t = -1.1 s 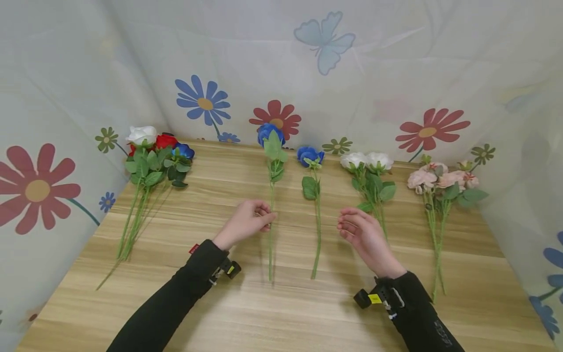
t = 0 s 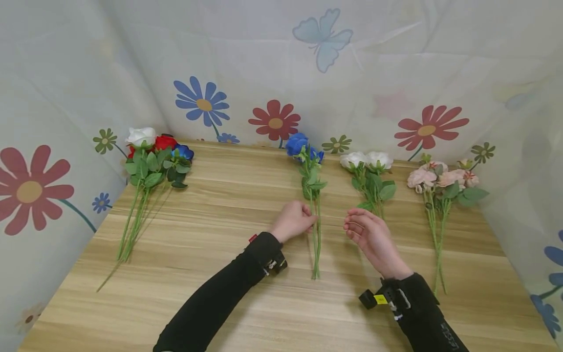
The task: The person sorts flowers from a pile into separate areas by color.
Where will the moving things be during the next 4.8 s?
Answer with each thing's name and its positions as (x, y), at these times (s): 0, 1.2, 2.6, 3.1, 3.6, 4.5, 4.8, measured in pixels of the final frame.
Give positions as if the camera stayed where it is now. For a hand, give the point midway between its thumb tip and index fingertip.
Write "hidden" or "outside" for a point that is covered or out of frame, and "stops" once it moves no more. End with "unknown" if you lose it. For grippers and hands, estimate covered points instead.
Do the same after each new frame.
left hand: (318, 219) (313, 226) (235, 197) (190, 190) (155, 186) (146, 201) (144, 201)
right hand: (352, 211) (352, 211) (348, 211) (348, 209) (294, 200) (260, 209) (261, 210)

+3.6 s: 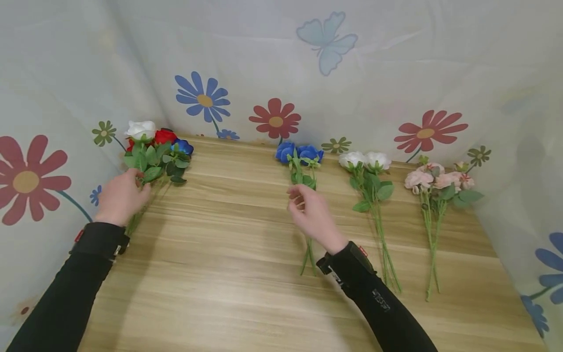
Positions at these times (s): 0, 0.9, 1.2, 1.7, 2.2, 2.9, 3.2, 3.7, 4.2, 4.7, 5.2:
white rose: (142, 166) (142, 168) (140, 167) (139, 164) (141, 153) (189, 143) (218, 146) (263, 151) (274, 152) (274, 160) (277, 163)
left hand: (154, 181) (145, 195) (143, 195) (142, 193) (146, 185) (194, 174) (224, 176) (267, 184) (283, 187) (288, 192) (291, 194)
right hand: (293, 197) (259, 206) (260, 206) (264, 207) (270, 208) (287, 206) (296, 203) (301, 203) (295, 209) (289, 216) (289, 218)

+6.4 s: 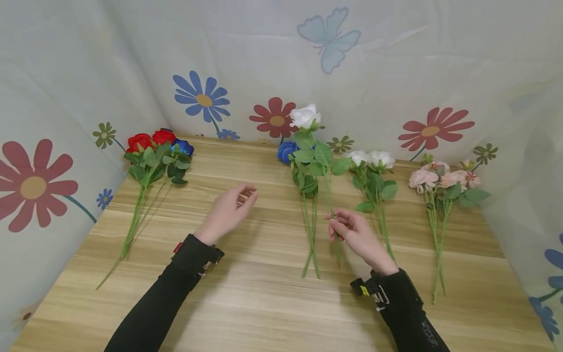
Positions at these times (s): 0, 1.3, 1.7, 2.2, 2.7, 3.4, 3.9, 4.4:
white rose: (323, 166) (380, 188) stops
left hand: (262, 192) (235, 194) (234, 195) (234, 196) (234, 198) (234, 198) (224, 195) (197, 190)
right hand: (331, 218) (391, 232) (391, 234) (387, 232) (392, 229) (378, 213) (340, 202) (299, 198)

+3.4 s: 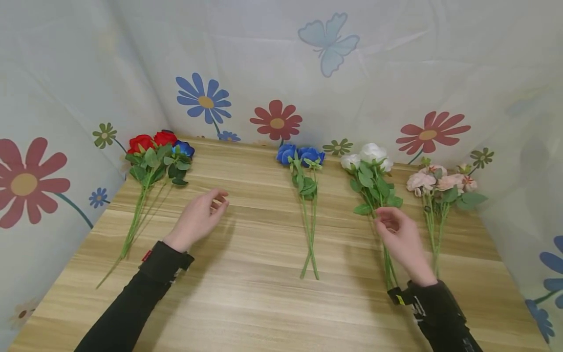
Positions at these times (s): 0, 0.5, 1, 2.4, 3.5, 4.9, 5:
red rose: (146, 180) (146, 180) (146, 180) (146, 179) (143, 176) (132, 156) (138, 155)
left hand: (234, 198) (224, 195) (198, 190) (149, 204) (146, 207) (148, 184) (153, 184)
right hand: (376, 215) (339, 204) (299, 199) (263, 200) (264, 203) stops

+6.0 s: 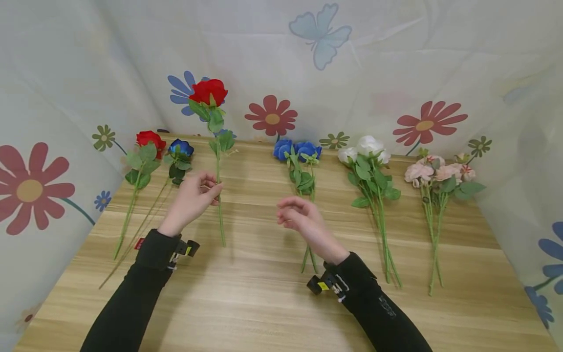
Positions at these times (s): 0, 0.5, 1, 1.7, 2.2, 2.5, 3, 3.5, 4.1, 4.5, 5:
red rose: (217, 153) (234, 179) (232, 186) (233, 186) (227, 186) (227, 187) (234, 188) stops
left hand: (227, 185) (237, 199) (236, 205) (234, 206) (229, 205) (230, 205) (235, 206) (225, 198) (168, 191) (161, 197) (165, 204)
right hand: (284, 207) (289, 206) (290, 205) (290, 205) (292, 205) (291, 205) (291, 204) (300, 204) (320, 201) stops

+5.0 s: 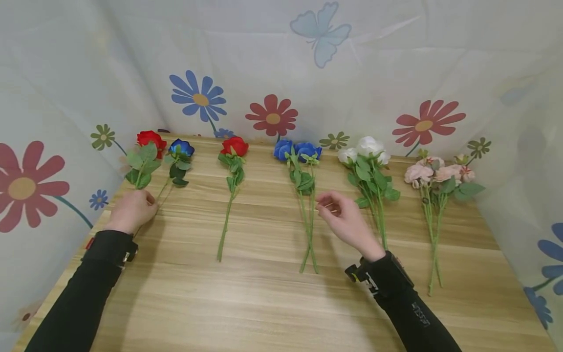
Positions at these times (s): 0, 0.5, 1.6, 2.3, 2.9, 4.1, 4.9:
blue rose with dark green leaves: (170, 179) (171, 180) (187, 172) (230, 159) (258, 156) (285, 168) (313, 183)
left hand: (165, 204) (168, 203) (188, 197) (233, 188) (265, 188) (288, 193) (243, 193)
right hand: (321, 203) (320, 205) (317, 206) (310, 208) (298, 217) (291, 226) (317, 226)

